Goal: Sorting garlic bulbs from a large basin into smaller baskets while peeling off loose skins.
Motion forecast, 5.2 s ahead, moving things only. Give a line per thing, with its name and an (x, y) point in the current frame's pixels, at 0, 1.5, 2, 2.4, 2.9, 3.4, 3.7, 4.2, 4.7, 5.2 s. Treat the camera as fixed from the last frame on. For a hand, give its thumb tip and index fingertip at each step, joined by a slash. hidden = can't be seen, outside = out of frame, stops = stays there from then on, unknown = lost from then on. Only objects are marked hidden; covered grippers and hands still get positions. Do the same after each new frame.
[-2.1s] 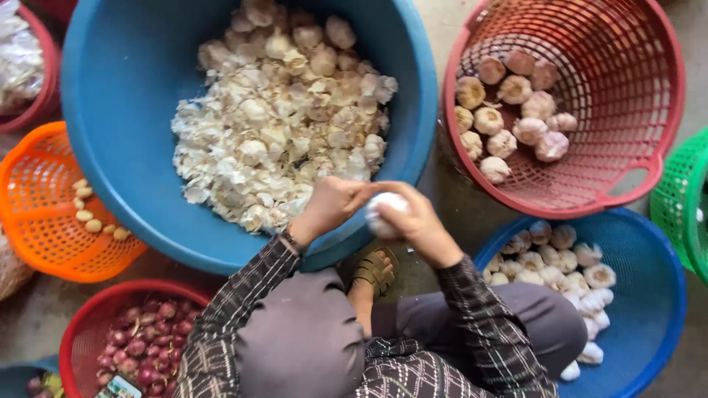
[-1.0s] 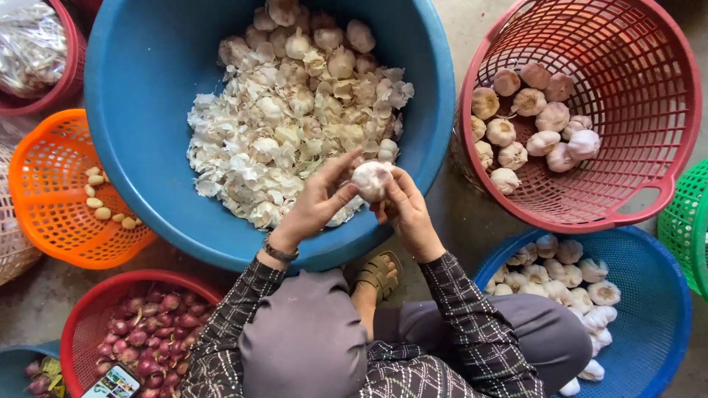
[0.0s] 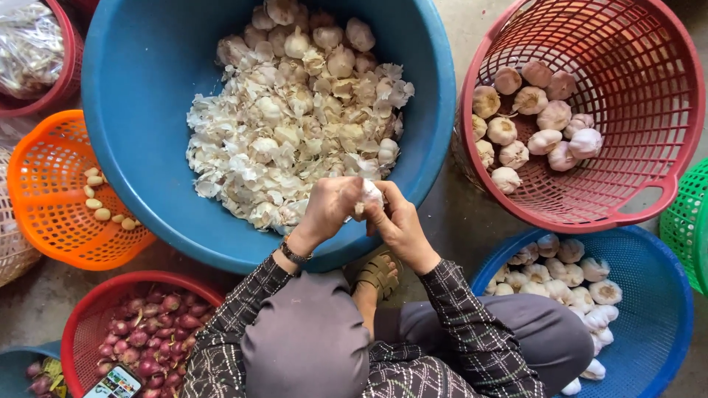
white garlic bulb: hidden hidden (366, 174) (398, 174) (391, 213) (381, 222) (378, 224) (383, 221) (389, 217) (393, 210)
lumpy white garlic bulb: hidden hidden hidden hidden (351, 154) (357, 180) (357, 180) (357, 171) (378, 175) (382, 173)
left hand: (365, 182)/(363, 211) (335, 125)/(329, 125) (339, 158)/(349, 147) (314, 110)/(310, 94) (349, 130)/(360, 141) (347, 160)/(377, 158) (346, 151)/(376, 161) (339, 139)/(366, 169) (363, 160)/(371, 148) (372, 187)/(378, 169)
right hand: (365, 205)/(360, 186) (379, 194)/(372, 176) (380, 169)/(369, 161) (421, 160)/(394, 160) (387, 182)/(384, 160) (372, 190)/(364, 188) (371, 194)/(368, 199) (359, 203)/(365, 212) (386, 181)/(384, 154) (380, 184)/(393, 156)

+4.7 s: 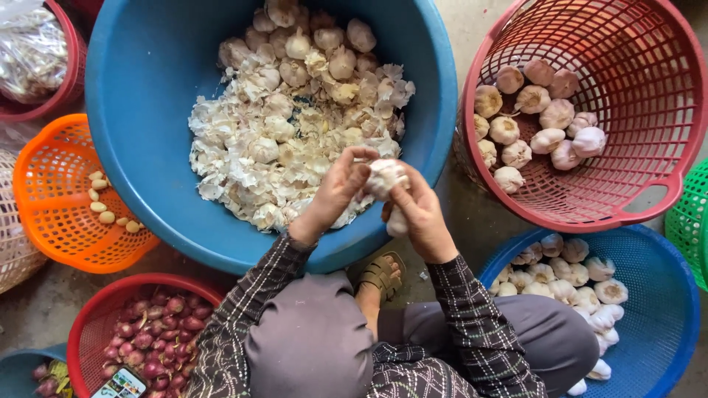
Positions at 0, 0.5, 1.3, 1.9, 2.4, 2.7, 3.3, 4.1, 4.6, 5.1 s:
white garlic bulb: (397, 222) (402, 215) (404, 225) (409, 230) (403, 226) (408, 229) hidden hidden hidden hidden
lumpy white garlic bulb: (386, 179) (390, 177) (385, 187) (392, 190) (384, 191) (390, 191) (586, 282) hidden hidden hidden
purple-tinged garlic bulb: hidden hidden hidden hidden hidden hidden hidden (345, 163) (364, 178) (361, 186)
left hand: (371, 165)/(378, 152) (380, 192)/(385, 173) (378, 196)/(383, 199) (379, 202)/(375, 210) (370, 204)/(376, 209) (379, 202)/(381, 211) (278, 135)/(277, 137) (352, 156)/(360, 145) (335, 161)/(347, 216) (362, 189)/(353, 200)
right hand: (394, 186)/(392, 158) (388, 189)/(401, 160) (393, 196)/(390, 162) (409, 189)/(391, 172) (386, 204)/(387, 169) (398, 199)/(392, 169) (577, 294)/(591, 271) (350, 192)/(367, 151) (367, 182)/(355, 174) (370, 171)/(361, 199)

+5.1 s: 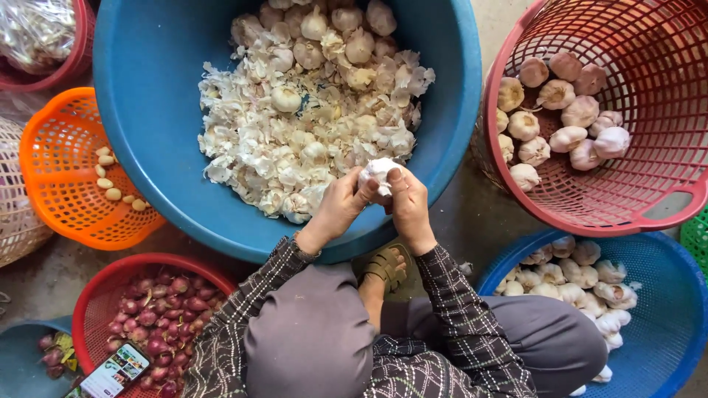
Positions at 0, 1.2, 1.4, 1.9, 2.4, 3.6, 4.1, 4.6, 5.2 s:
purple-tinged garlic bulb: (381, 178) (388, 176) (386, 184) (377, 186) (392, 181) (560, 149) (561, 175) stops
cream garlic bulb: (287, 98) (287, 98) (287, 98) (287, 98) (287, 98) (323, 112) (392, 188) (378, 201) (380, 200)
left hand: (383, 182)/(371, 192) (376, 183)/(372, 195) (400, 214)/(373, 216) (397, 205)/(373, 215) (375, 187)/(369, 204) (348, 123)/(329, 106) (389, 171)/(407, 151) (374, 206)/(389, 174) (371, 163)/(362, 203)
right hand: (392, 163)/(380, 191) (413, 173)/(399, 149) (406, 173)/(386, 159) (398, 174)/(376, 168) (427, 163)/(392, 176) (541, 163)/(511, 128) (403, 182)/(391, 174) (397, 183)/(391, 164) (389, 212)/(381, 195)

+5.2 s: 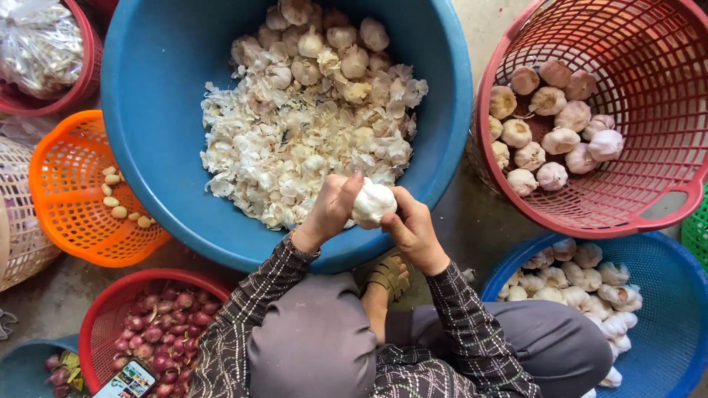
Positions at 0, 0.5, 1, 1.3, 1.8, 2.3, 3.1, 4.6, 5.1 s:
cream garlic bulb: (374, 205) (406, 172) (545, 123) stops
white garlic bulb: hidden (343, 210) (356, 202) (370, 200) (391, 168) (461, 222) hidden hidden hidden
white garlic bulb: hidden hidden hidden hidden hidden hidden (343, 173) (342, 171) (369, 210)
white garlic bulb: hidden hidden hidden hidden hidden hidden hidden (317, 192) (334, 176)
left hand: (360, 168)/(354, 208) (339, 193)/(343, 166) (371, 204)/(348, 199) (371, 222)/(368, 200) (361, 166)/(361, 169) (340, 167)/(335, 148) (336, 151)/(343, 168) (322, 178)/(324, 169) (323, 170)/(335, 147)
right hand: (379, 216)/(373, 199) (430, 167)/(400, 171) (405, 178)/(400, 154) (381, 189)/(382, 166) (379, 191)/(395, 147) (453, 242)/(460, 204) (342, 198)/(348, 164) (325, 196)/(345, 147) (358, 178)/(346, 166)

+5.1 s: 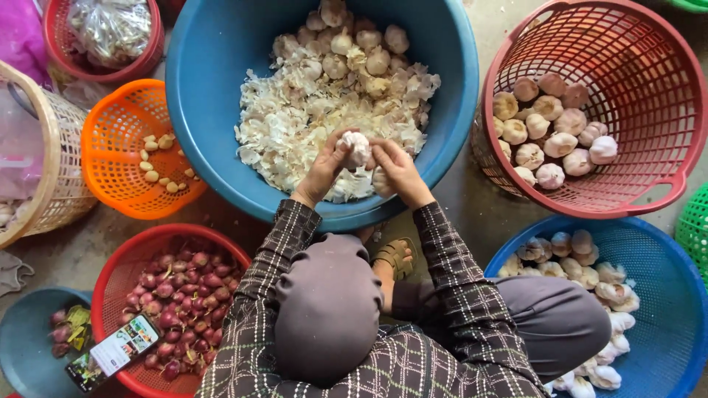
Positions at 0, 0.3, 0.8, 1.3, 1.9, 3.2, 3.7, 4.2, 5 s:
white garlic bulb: (383, 180) (375, 179) (371, 189) (374, 183) hidden hidden hidden hidden hidden
white garlic bulb: (354, 149) (353, 154) (350, 162) (353, 160) (347, 158) (342, 160) (354, 169) (439, 189) hidden
left hand: (345, 142)/(356, 126) (342, 138)/(360, 136) (338, 139)/(363, 143) (349, 181)/(350, 132) (333, 142)/(357, 150) (326, 135)/(342, 153) (357, 159)/(360, 164) (366, 151)/(366, 139) (362, 148)/(354, 130)
right hand: (375, 149)/(365, 141) (366, 149)/(368, 162) (353, 161)/(351, 158) (364, 151)/(361, 143) (358, 164)/(362, 161) (351, 175)/(355, 175) (362, 167)/(366, 170) (431, 197)/(428, 175) (351, 168)/(363, 134)

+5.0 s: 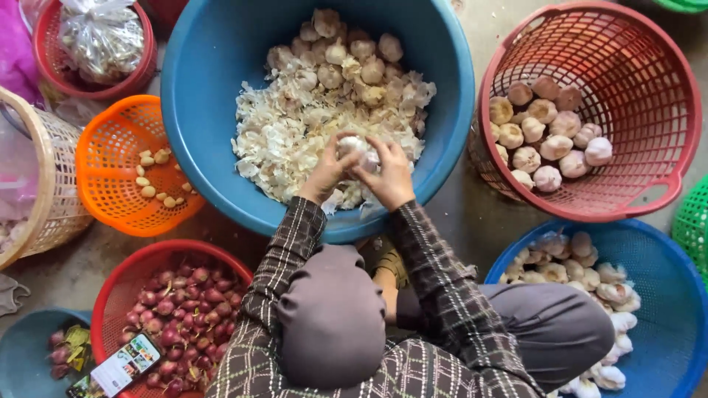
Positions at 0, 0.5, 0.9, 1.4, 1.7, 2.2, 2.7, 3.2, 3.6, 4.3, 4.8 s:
white garlic bulb: (368, 161) (380, 148) (383, 145) (377, 173) (373, 190) (378, 181) (393, 166) (370, 180) (379, 176) (396, 169) (387, 173)
white garlic bulb: (350, 148) (351, 151) (358, 160) (353, 150) (353, 160) (367, 154) (382, 137) hidden hidden (388, 137) (380, 144)
cream garlic bulb: hidden hidden hidden hidden hidden hidden hidden (348, 142) (351, 150) (323, 163) (330, 156)
left hand: (366, 150)/(357, 131) (363, 159)/(348, 127) (353, 151)/(350, 127) (345, 141)/(349, 126) (338, 133)/(358, 139) (354, 137)/(357, 160) (334, 165)/(331, 146) (341, 117)/(350, 123) (351, 131)/(359, 129) (319, 138)/(324, 132) (325, 138)/(328, 132)
right hand: (354, 170)/(367, 136) (376, 133)/(372, 145) (379, 137)/(373, 144) (383, 147)/(378, 147) (370, 152)/(360, 151) (371, 142)/(365, 141) (400, 142)/(383, 144) (370, 138)/(366, 135) (367, 147)/(366, 147) (411, 127)/(383, 138) (392, 140)/(394, 137)

